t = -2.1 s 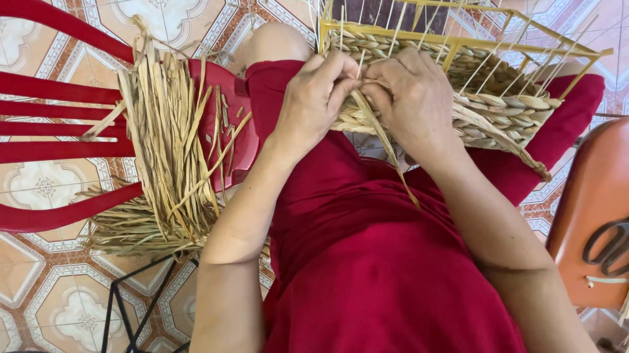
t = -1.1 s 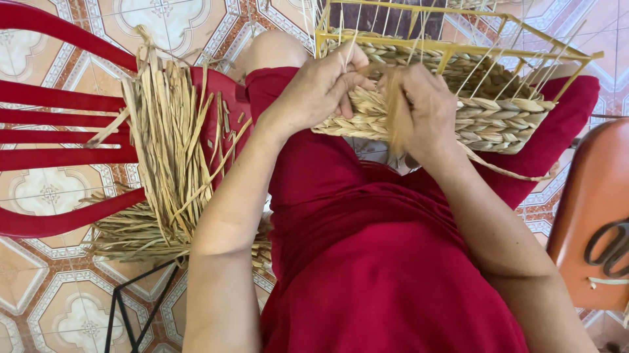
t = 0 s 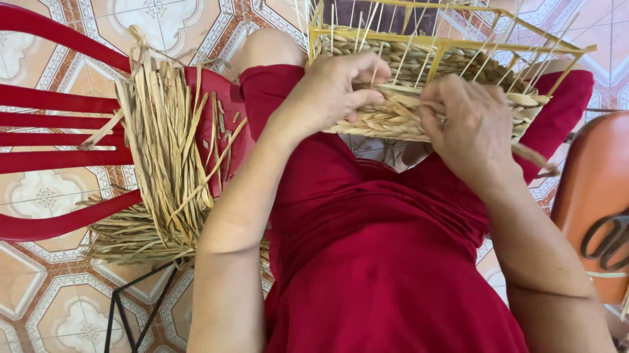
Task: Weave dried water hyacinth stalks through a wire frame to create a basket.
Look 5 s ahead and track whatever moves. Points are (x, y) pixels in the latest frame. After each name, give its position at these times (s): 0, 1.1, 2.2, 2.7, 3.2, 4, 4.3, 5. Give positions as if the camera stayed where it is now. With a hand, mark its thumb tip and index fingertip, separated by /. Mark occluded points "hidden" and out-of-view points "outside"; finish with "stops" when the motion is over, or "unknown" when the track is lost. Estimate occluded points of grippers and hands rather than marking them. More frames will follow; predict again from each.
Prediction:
short greenish hyacinth stalk: (418, 104) (422, 107) (406, 111) (434, 101) hidden hidden hidden hidden
tan hyacinth stalk with curled brown tip: (516, 147) (514, 59) (496, 117) (460, 43) (464, 71) (460, 111) (487, 104) (479, 48)
left hand: (382, 92)/(386, 72) (392, 78)/(390, 79) (400, 73)/(396, 65) (409, 82)/(399, 75) (406, 83)/(402, 84) (402, 68)/(408, 66) (416, 85)/(415, 64) (417, 115)/(407, 114)
right hand: (424, 106)/(434, 103) (431, 98)/(435, 87) (402, 132)/(426, 113) (455, 82)/(461, 73) (419, 96)/(420, 93) (459, 108)/(477, 107) (441, 129)/(454, 119) (433, 96)/(460, 83)

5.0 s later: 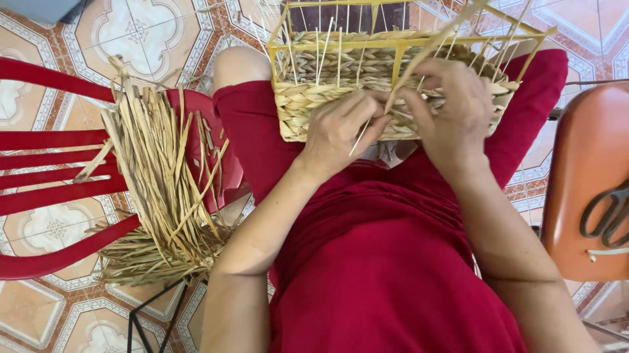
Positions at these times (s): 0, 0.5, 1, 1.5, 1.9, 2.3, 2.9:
partly woven basket with yellow wire frame: (398, 67) (402, 67) (400, 67) (395, 63) (390, 61) (384, 66) (382, 67)
tan hyacinth stalk with curled brown tip: (437, 41) (385, 28) (436, 53) (447, 61) (493, 86) (477, 109) (440, 69)
left hand: (388, 113)/(377, 114) (398, 76)/(395, 79) (369, 94)/(372, 78) (317, 97)/(325, 82) (276, 102)/(279, 92) (341, 100)/(354, 89) (404, 89)/(401, 86)
right hand: (401, 93)/(424, 78) (422, 62)/(417, 43) (466, 61)/(464, 44) (498, 80)/(490, 79) (518, 93)/(514, 91) (557, 126)/(543, 115) (476, 70)/(463, 54)

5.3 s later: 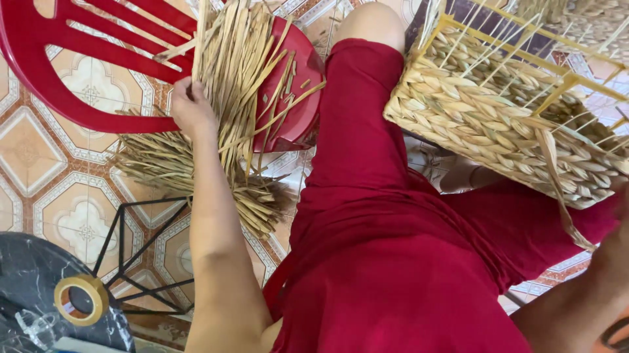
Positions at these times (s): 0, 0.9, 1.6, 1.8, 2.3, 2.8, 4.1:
partly woven basket with yellow wire frame: (521, 103) (504, 96) (483, 97) (481, 93) (482, 94) (483, 98) (476, 97)
tan hyacinth stalk with curled brown tip: (560, 191) (560, 191) (542, 203) (535, 199) (519, 158) (611, 139) (576, 166)
long pale hyacinth stalk: (200, 44) outside outside outside outside outside (575, 219)
left hand: (195, 83)/(191, 80) (524, 151)/(537, 140) (531, 138)/(541, 132) (526, 142)/(531, 137) (559, 110)/(556, 95) (549, 122)/(543, 121) (559, 116)/(561, 104)
right hand: outside/(609, 191) outside (568, 139)/(581, 136) (548, 139)/(566, 119) (538, 168)/(561, 166) (608, 153)/(612, 146) (623, 188)/outside

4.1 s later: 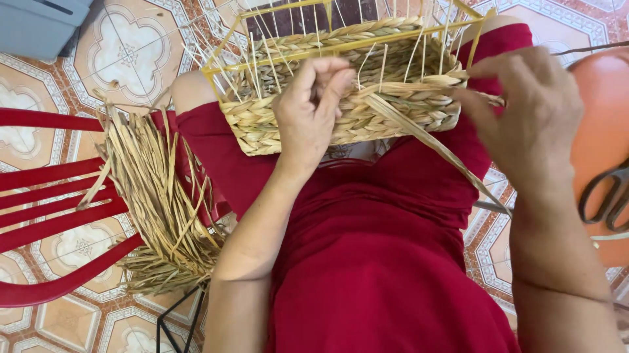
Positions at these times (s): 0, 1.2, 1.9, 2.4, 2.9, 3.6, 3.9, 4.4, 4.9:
tan hyacinth stalk with curled brown tip: (432, 90) (420, 106) (417, 108) (475, 90) (477, 31) (470, 77) (464, 79) (467, 87) (448, 99)
long pale hyacinth stalk: (437, 147) (467, 31) (542, 97) (486, 109) (532, 142) (473, 152) (472, 145) (540, 75) (563, 34)
left hand: (360, 78)/(357, 67) (393, 68)/(385, 65) (383, 85)/(385, 65) (418, 93)/(419, 74) (402, 87)/(398, 80) (419, 80)/(424, 76) (418, 80)/(425, 75) (443, 102)/(439, 85) (417, 75)/(415, 71)
right hand: (454, 100)/(480, 87) (418, 88)/(417, 85) (422, 98)/(442, 93) (498, 92)/(504, 76) (419, 68)/(419, 51) (486, 81)/(489, 60) (483, 83)/(500, 82) (497, 90)/(499, 89) (448, 67)/(442, 63)

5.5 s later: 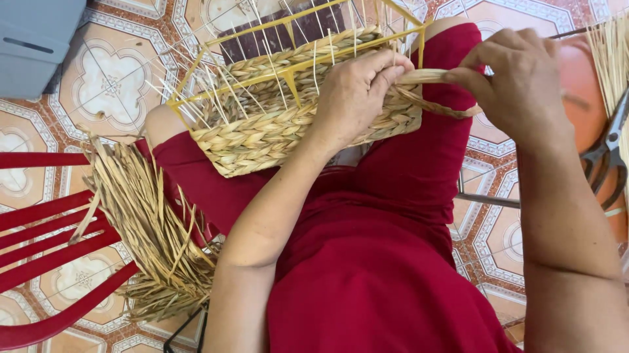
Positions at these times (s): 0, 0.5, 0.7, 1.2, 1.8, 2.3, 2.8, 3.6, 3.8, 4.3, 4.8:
partly woven basket with yellow wire frame: (303, 88) (304, 85) (300, 88) (296, 91) (297, 93) (300, 89) (296, 89) (288, 67) (341, 49) (306, 132) (279, 151)
tan hyacinth stalk with curled brown tip: (437, 108) (418, 108) (437, 90) (393, 60) (382, 51) (444, 61) (448, 65) (447, 12) (463, 27) (287, 197) (287, 197)
long pale hyacinth stalk: (472, 78) (474, 62) (467, 78) (445, 105) (445, 105) (445, 105) (449, 110) (384, 126) (364, 131) (303, 145) (326, 213)
left hand: (406, 71)/(412, 67) (375, 78)/(360, 72) (396, 92)/(395, 51) (405, 91)/(391, 89) (400, 74)/(397, 56) (387, 65)/(387, 52) (397, 65)/(403, 57) outside (341, 0)/outside (226, 181)/(215, 168) (232, 191)/(221, 185)
right hand: (456, 76)/(473, 70) (430, 125)/(440, 120) (458, 96)/(469, 94) (421, 73)/(411, 66) (415, 44)/(402, 41) (483, 50)/(488, 27) (461, 106)/(455, 92) (473, 61)/(467, 62) (504, 40)/(488, 18) (396, 162)/(406, 122) (358, 188)/(360, 188)

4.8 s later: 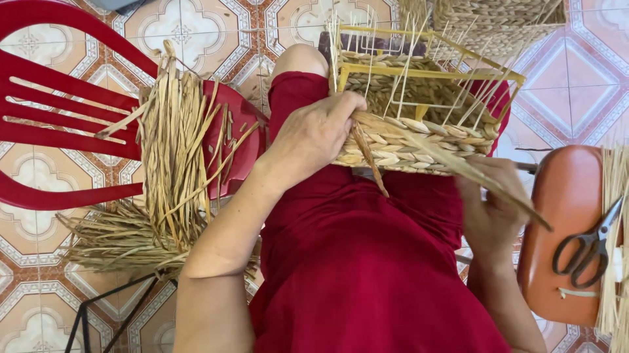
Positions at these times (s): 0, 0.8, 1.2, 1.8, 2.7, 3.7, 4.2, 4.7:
tan hyacinth stalk with curled brown tip: (370, 159) (370, 159) (370, 159) (415, 108) (407, 106) (419, 132) hidden hidden
long pale hyacinth stalk: (457, 165) (462, 119) (411, 130) (414, 133) (418, 173) stops
left hand: (352, 120)/(357, 105) (362, 107)/(363, 104) (363, 98)/(371, 96) (386, 109)/(378, 103) (385, 113)/(377, 111) (387, 110)/(386, 110) (164, 106)/(161, 100) (203, 150)/(187, 144)
right hand: (462, 170)/(465, 170) (374, 131)/(377, 113) (407, 139)/(421, 137) (416, 132)/(420, 129) (427, 130)/(432, 96) (434, 137)/(440, 136) unknown

